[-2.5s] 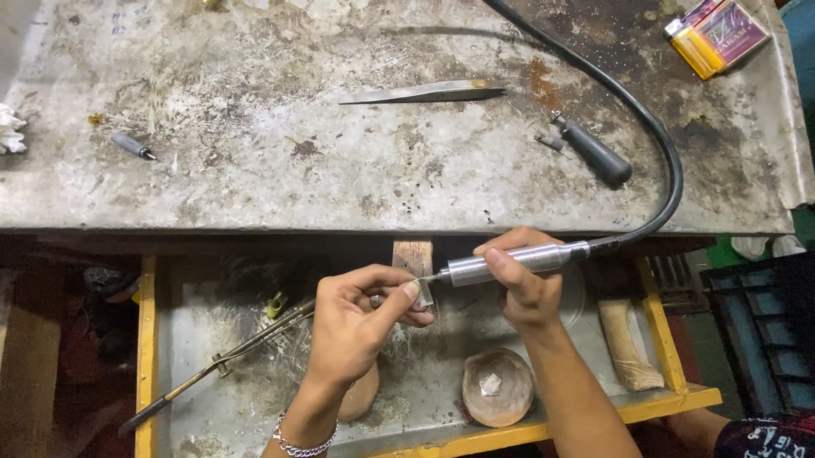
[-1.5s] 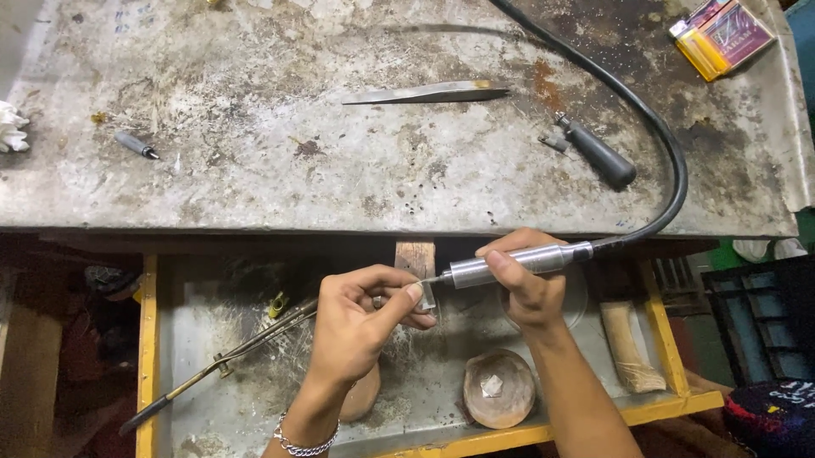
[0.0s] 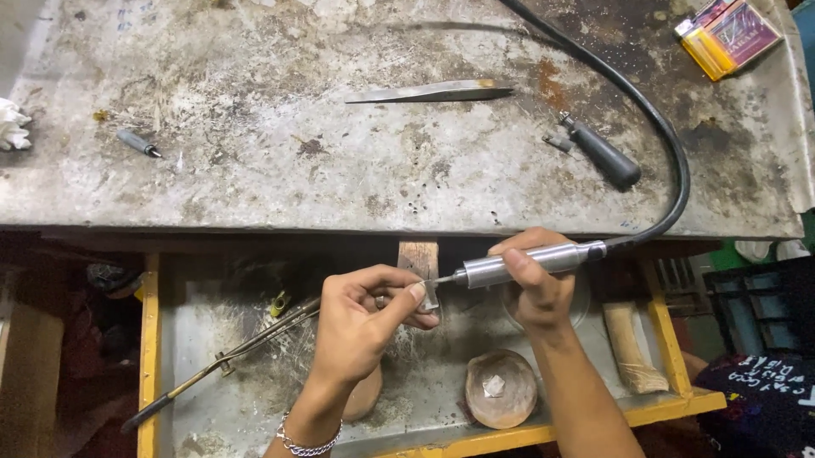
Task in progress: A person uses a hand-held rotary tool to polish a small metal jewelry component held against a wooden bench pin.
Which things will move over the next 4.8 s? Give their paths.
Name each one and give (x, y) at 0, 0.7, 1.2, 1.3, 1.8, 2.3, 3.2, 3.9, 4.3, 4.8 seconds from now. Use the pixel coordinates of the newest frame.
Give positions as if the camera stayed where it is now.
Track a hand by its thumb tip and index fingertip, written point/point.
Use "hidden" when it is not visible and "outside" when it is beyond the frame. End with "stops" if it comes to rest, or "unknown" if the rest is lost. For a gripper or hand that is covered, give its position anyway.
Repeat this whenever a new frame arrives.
right hand: (512, 256)/(494, 255) (498, 264)/(487, 260) (511, 261)/(500, 262) (511, 263)/(494, 257) (499, 263)/(486, 259) stops

